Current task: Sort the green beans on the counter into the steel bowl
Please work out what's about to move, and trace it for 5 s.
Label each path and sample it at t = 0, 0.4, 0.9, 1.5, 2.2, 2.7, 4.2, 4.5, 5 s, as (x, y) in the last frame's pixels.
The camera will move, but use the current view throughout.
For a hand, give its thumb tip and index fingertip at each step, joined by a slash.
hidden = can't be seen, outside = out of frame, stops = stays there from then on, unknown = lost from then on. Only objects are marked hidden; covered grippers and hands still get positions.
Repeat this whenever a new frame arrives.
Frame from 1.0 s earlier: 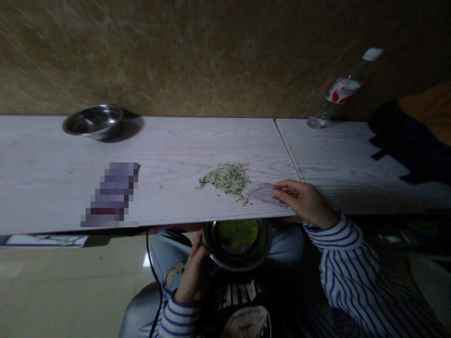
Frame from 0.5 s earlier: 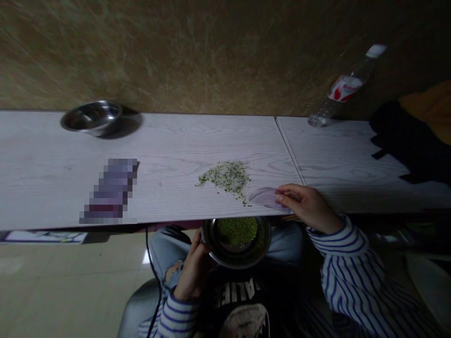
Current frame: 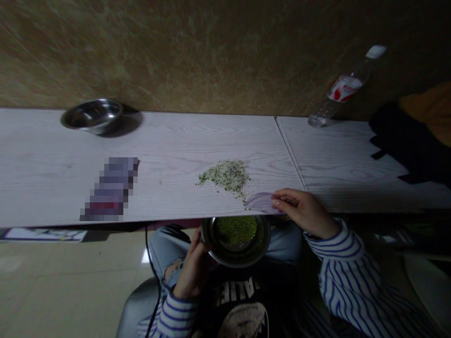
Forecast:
clear plastic protractor: (264, 202) (266, 198) (261, 198) (262, 201) (261, 203) (255, 207) (262, 200) (256, 201) (260, 190)
right hand: (273, 201)/(270, 201) (273, 198)/(272, 199) (269, 198)/(267, 197) (270, 200)/(268, 200) (270, 201)/(267, 201) (266, 205)/(262, 205) (271, 200)/(268, 199) (263, 201)/(260, 200) (265, 189)/(264, 187)

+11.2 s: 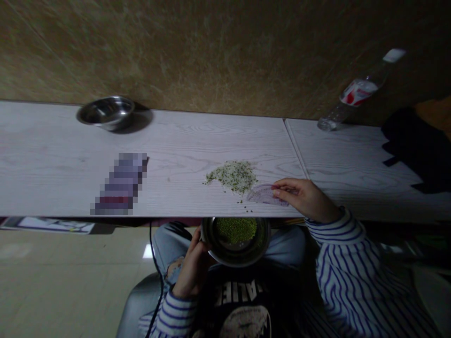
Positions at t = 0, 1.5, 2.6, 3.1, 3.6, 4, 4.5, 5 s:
steel bowl of green beans: (236, 238) (237, 239) (233, 245) (231, 249) (234, 243) (229, 241) (231, 241) (236, 242)
clear plastic protractor: (266, 193) (253, 200) (273, 191) (290, 192) (266, 180) (201, 169) (216, 178) (232, 180)
left hand: (211, 243)/(211, 225) (213, 244)/(212, 226) (210, 255)/(206, 232) (212, 254)/(208, 236) (210, 243)/(206, 229) (205, 242)/(200, 228) (207, 240)/(204, 225) (213, 241)/(208, 225)
right hand: (272, 192)/(269, 191) (259, 200)/(258, 199) (279, 192)/(282, 190) (296, 194)/(300, 192) (274, 180)/(272, 179) (208, 157)/(201, 162) (223, 168)/(221, 175) (242, 168)/(235, 175)

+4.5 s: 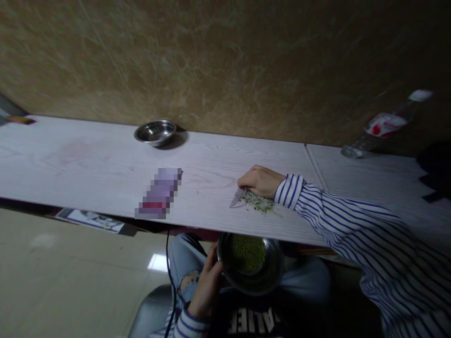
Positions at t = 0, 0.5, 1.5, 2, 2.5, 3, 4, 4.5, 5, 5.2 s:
clear plastic protractor: (239, 195) (255, 199) (271, 196) (269, 197) (273, 186) (265, 193) (259, 203) (277, 216) (258, 210) (263, 207)
left hand: (227, 256)/(223, 241) (232, 258)/(226, 241) (232, 258)/(226, 242) (232, 254)/(227, 242) (233, 259)/(226, 243) (233, 259)/(227, 242) stops
right hand: (246, 187)/(244, 193) (265, 188)/(258, 195) (283, 197)/(272, 193) (282, 198)/(272, 195) (277, 188)/(272, 185) (271, 195)/(265, 193) (270, 206)/(261, 201) (287, 218)/(277, 213) (270, 209)/(260, 204) (277, 207)/(266, 202)

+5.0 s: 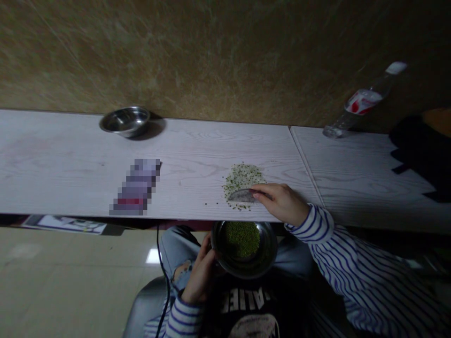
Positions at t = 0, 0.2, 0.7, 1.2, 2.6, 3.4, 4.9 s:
clear plastic protractor: (243, 195) (248, 192) (250, 202) (263, 204) (267, 209) (265, 209) (259, 210)
right hand: (255, 194)/(245, 190) (262, 190)/(251, 187) (263, 203)/(254, 199) (273, 206)/(265, 202) (280, 209)/(271, 207) (279, 209)/(269, 206) (273, 209)/(264, 207)

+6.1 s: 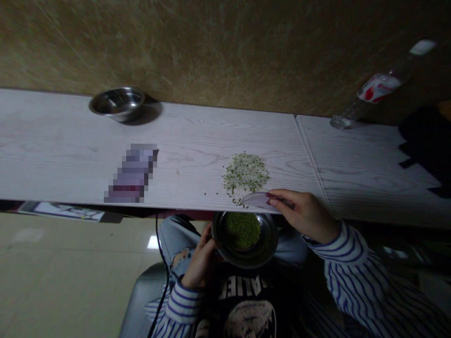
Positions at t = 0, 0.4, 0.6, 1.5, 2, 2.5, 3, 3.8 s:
steel bowl of green beans: (245, 237) (244, 236) (243, 236) (243, 235) (242, 236) (241, 235) (240, 236) (234, 234)
clear plastic protractor: (259, 200) (261, 196) (258, 195) (255, 194) (247, 197) (248, 193) (248, 188) (237, 190)
left hand: (221, 240)/(219, 222) (221, 241)/(218, 222) (220, 241)/(218, 222) (219, 240)/(217, 222) (218, 240)/(217, 222) (218, 241)/(216, 223) (217, 241)/(215, 223) (209, 242)/(208, 221)
right hand: (271, 199)/(262, 196) (273, 197)/(265, 192) (272, 195)/(263, 190) (267, 194)/(257, 190) (260, 196)/(250, 192) (260, 193)/(251, 189) (260, 191)/(252, 186) (248, 190)/(240, 186)

